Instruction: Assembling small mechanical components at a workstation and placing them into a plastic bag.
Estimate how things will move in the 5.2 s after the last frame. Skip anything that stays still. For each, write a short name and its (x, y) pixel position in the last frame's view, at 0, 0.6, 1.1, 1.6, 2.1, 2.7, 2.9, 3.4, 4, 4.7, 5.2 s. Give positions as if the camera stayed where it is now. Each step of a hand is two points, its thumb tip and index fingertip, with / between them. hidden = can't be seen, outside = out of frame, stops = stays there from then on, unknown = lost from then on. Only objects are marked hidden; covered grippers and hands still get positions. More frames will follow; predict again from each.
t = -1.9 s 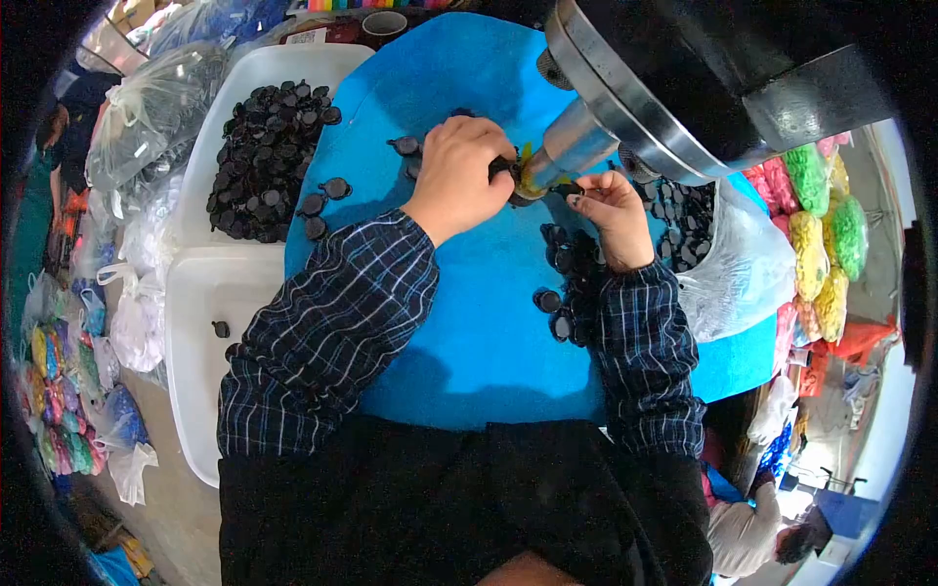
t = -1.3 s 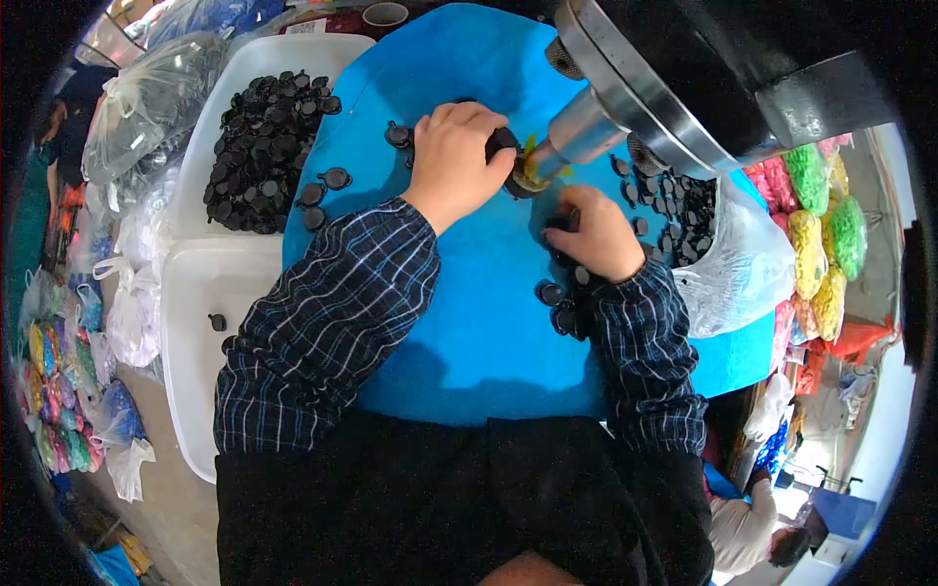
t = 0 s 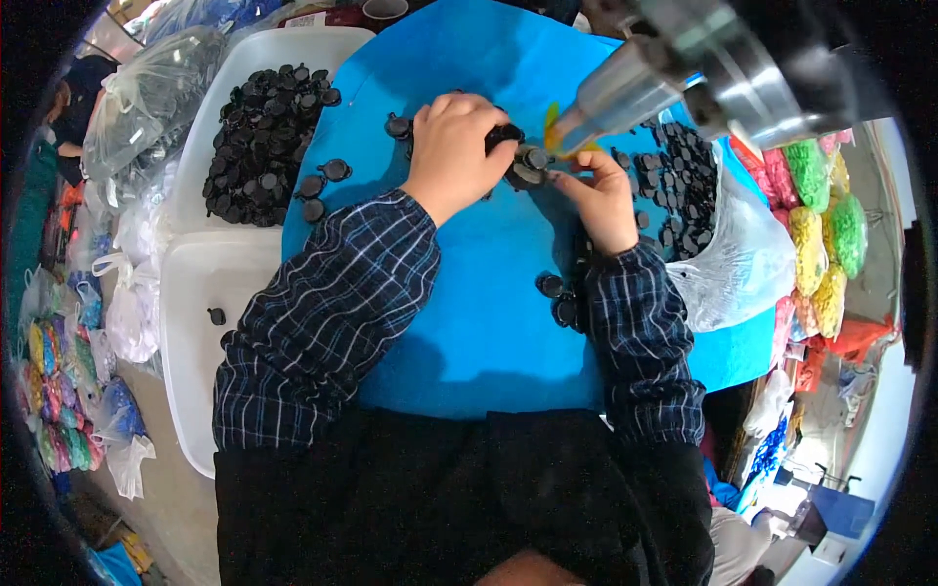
black round plastic cap: (536, 158) (516, 150) hidden hidden hidden hidden hidden hidden hidden hidden hidden
black round plastic cap: hidden (550, 164) (503, 136) hidden hidden hidden hidden hidden hidden hidden hidden
black round plastic cap: hidden hidden (586, 225) (548, 164) (504, 131) hidden hidden hidden hidden hidden hidden
black round plastic cap: hidden hidden hidden hidden (566, 206) (536, 158) (501, 134) hidden hidden hidden hidden
black round plastic cap: hidden hidden hidden hidden hidden hidden hidden hidden (578, 195) (511, 155) hidden
left hand: (502, 146)/(497, 129) (519, 154)/(516, 136) (506, 142)/(503, 123) (511, 147)/(505, 129) (506, 143)/(499, 120) (506, 146)/(497, 125) (503, 145)/(497, 125) (505, 142)/(499, 126) (525, 163)/(524, 143) (521, 160)/(521, 142) (501, 139)/(498, 121)
right hand: (553, 185)/(562, 164) (548, 182)/(562, 160) (578, 224)/(591, 211) (564, 171)/(575, 159) (565, 207)/(574, 181) (544, 170)/(561, 138) (568, 215)/(574, 173) (544, 166)/(568, 131) (580, 213)/(586, 187) (560, 214)/(572, 169) (580, 226)/(587, 200)

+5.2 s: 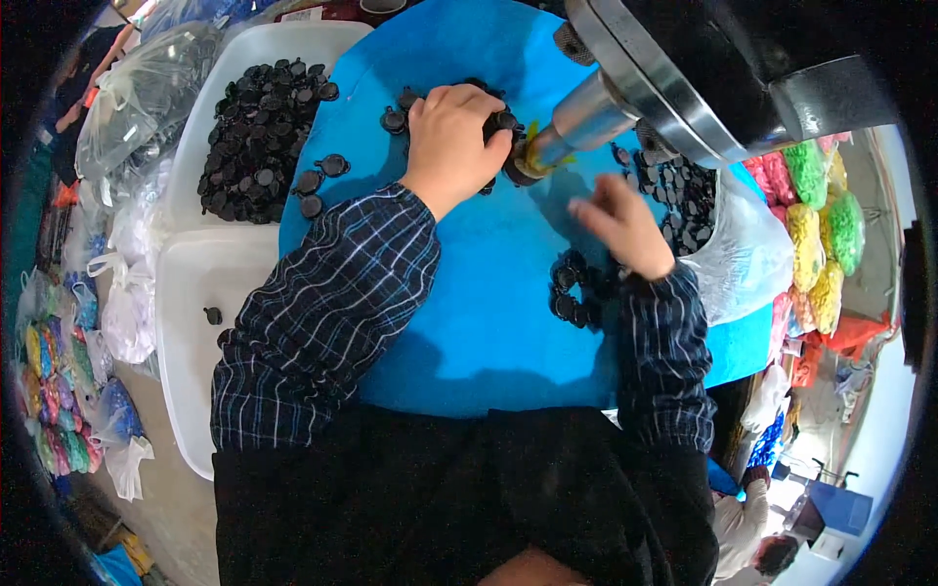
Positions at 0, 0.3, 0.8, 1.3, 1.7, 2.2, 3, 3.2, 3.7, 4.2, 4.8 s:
black round plastic cap: hidden hidden (576, 220) (563, 183) (535, 154) (507, 143) hidden hidden hidden hidden hidden
black round plastic cap: hidden (550, 253) (550, 253) (550, 253) (550, 253) (554, 215) (560, 153) (541, 151) (506, 131) hidden hidden
black round plastic cap: hidden hidden hidden hidden hidden hidden hidden hidden (595, 165) (541, 151) (525, 155)
left hand: (501, 134)/(498, 116) (508, 141)/(508, 121) (521, 150)/(519, 130) (514, 149)/(509, 127) (508, 142)/(504, 122) (518, 149)/(516, 128) (505, 138)/(499, 117) (505, 140)/(499, 118) (504, 137)/(499, 115) (506, 143)/(500, 121) (524, 156)/(525, 137)
right hand: (580, 221)/(587, 195) (573, 246)/(579, 221) (579, 241)/(582, 210) (560, 195)/(566, 178) (542, 168)/(560, 158) (552, 215)/(557, 185) (566, 161)/(570, 138) (543, 170)/(549, 143) (594, 180)/(595, 165) (558, 173)/(561, 148) (567, 175)/(589, 142)

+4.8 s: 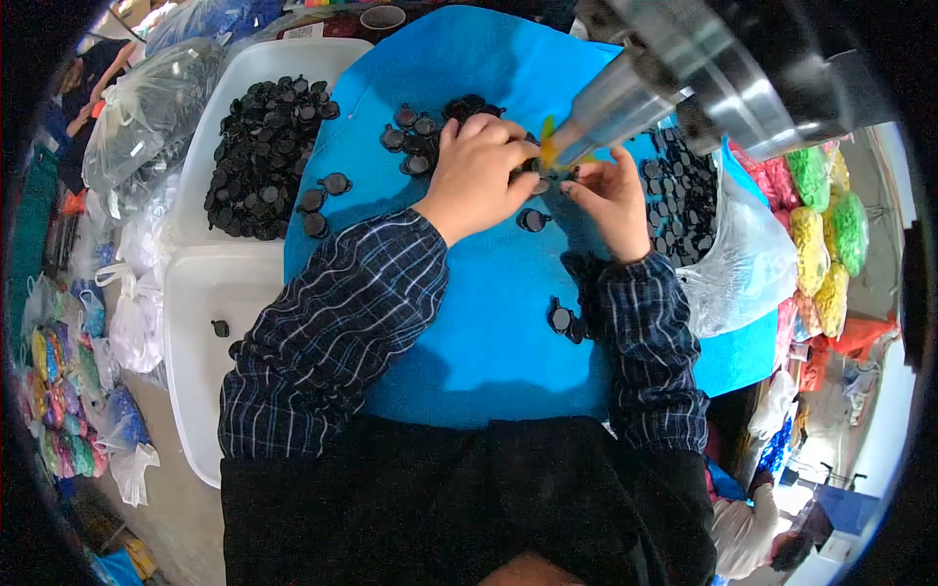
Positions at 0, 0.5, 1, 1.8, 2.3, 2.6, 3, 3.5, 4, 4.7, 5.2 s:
pile of black plastic caps: (432, 129) (432, 129) (432, 129) (467, 139) (417, 147) (277, 133) hidden hidden hidden hidden hidden
black round plastic cap: (567, 173) (540, 167) (497, 142) hidden hidden hidden hidden hidden hidden hidden hidden
black round plastic cap: hidden hidden hidden hidden hidden hidden (579, 168) (574, 166) (494, 143) hidden hidden
left hand: (523, 172)/(523, 152) (516, 162)/(512, 144) (502, 151)/(497, 129) (501, 154)/(492, 114) (467, 190)/(477, 156) (336, 137)/(339, 102) (479, 148)/(500, 133) (524, 179)/(521, 154) (496, 154)/(489, 137) (498, 157)/(490, 136) (522, 170)/(518, 148)
right hand: (566, 189)/(588, 155) (539, 175)/(577, 133) (539, 227)/(540, 209) (572, 227)/(587, 191) (544, 202)/(561, 179) (610, 169)/(608, 158) (572, 182)/(571, 153) (569, 179)/(580, 157) (560, 190)/(564, 163) (537, 193)/(552, 178) (575, 190)/(583, 183)

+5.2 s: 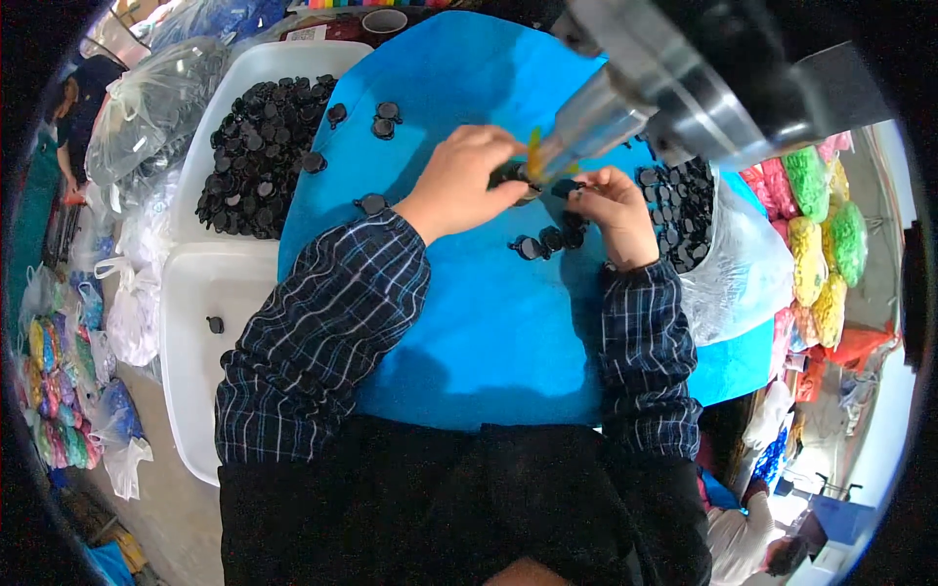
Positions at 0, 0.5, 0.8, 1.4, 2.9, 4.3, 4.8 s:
black round plastic cap: (566, 188) (491, 152) hidden hidden hidden hidden hidden
black round plastic cap: hidden (562, 238) (567, 214) (492, 154) hidden hidden hidden
left hand: (517, 176)/(513, 154) (495, 162)/(489, 144) (510, 174)/(508, 147) (499, 161)/(494, 140) (496, 157)/(490, 141) (485, 154)/(477, 135) (500, 163)/(499, 139)
right hand: (569, 197)/(578, 190) (566, 238)/(560, 216) (559, 228)/(566, 198) (575, 207)/(585, 176) (578, 241)/(576, 228) (575, 225)/(588, 207) (575, 204)/(586, 180)

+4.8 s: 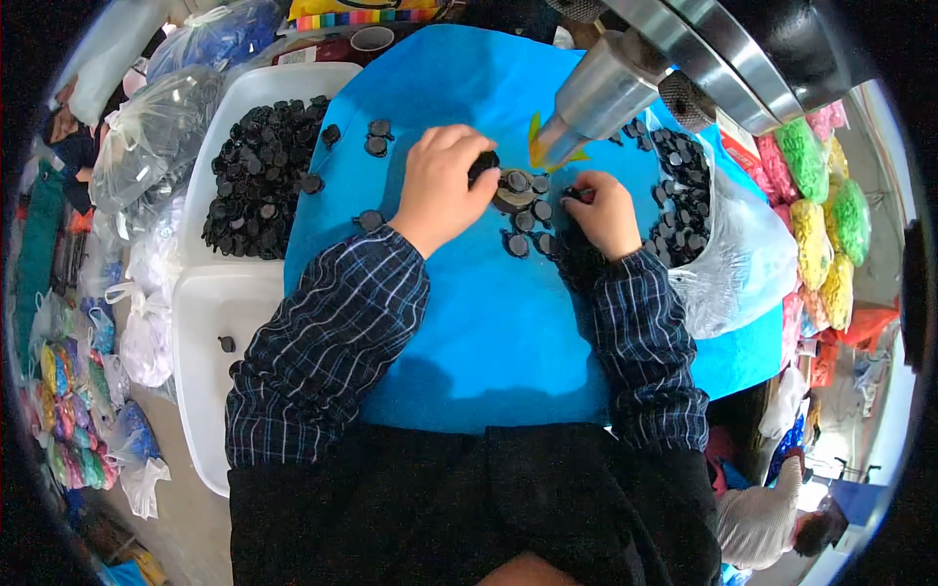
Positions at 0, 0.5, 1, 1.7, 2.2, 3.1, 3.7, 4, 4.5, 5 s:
black round plastic cap: (577, 193) (532, 183) (485, 169) hidden hidden hidden hidden hidden hidden hidden
black round plastic cap: hidden hidden hidden (548, 204) (521, 178) hidden hidden hidden hidden hidden
black round plastic cap: hidden hidden hidden hidden hidden hidden hidden hidden (563, 189) (521, 178)
right hand: (571, 206)/(580, 181) (537, 200)/(530, 167) (554, 199)/(553, 162) (551, 217)/(559, 190) (522, 192)/(531, 171) (534, 202)/(549, 186) (533, 195)/(545, 170) (602, 219)/(596, 188) (564, 201)/(576, 176) (548, 192)/(556, 158)

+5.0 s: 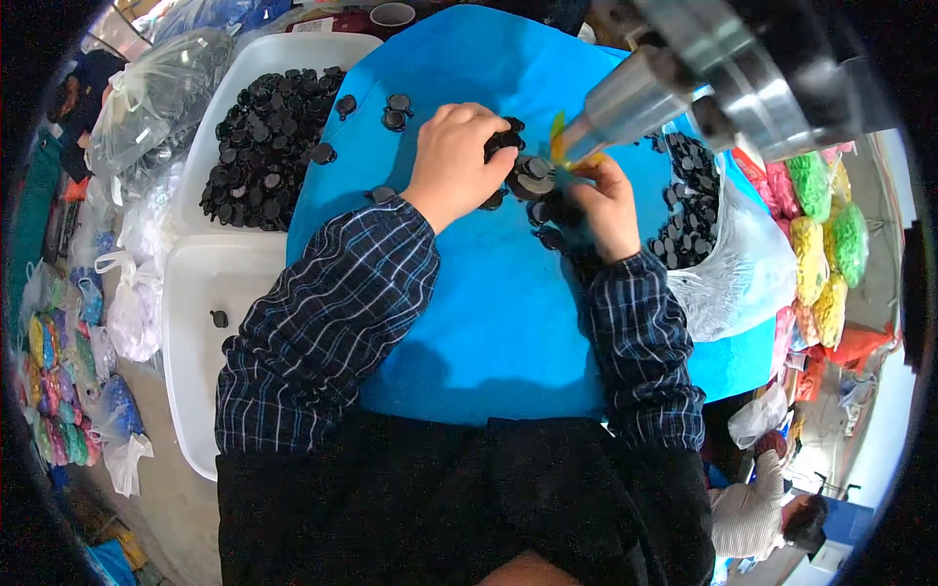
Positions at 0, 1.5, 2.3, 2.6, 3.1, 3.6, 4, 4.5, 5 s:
black round plastic cap: hidden hidden (577, 217) (582, 189) (508, 142) hidden hidden hidden hidden
black round plastic cap: hidden hidden (550, 238) (550, 238) (557, 233) (539, 168) (505, 152) hidden hidden
left hand: (508, 152)/(502, 130) (512, 154)/(507, 136) (510, 154)/(505, 133) (527, 170)/(525, 150) (509, 151)/(502, 134) (509, 156)/(501, 138) (516, 160)/(512, 140) (505, 151)/(501, 129) (530, 168)/(529, 143)
right hand: (564, 183)/(575, 150) (551, 206)/(561, 196) (582, 208)/(582, 185) (581, 196)/(589, 181) (562, 231)/(564, 215) (552, 192)/(562, 172) (576, 253)/(576, 222) (576, 191)/(588, 169) (592, 201)/(605, 194)

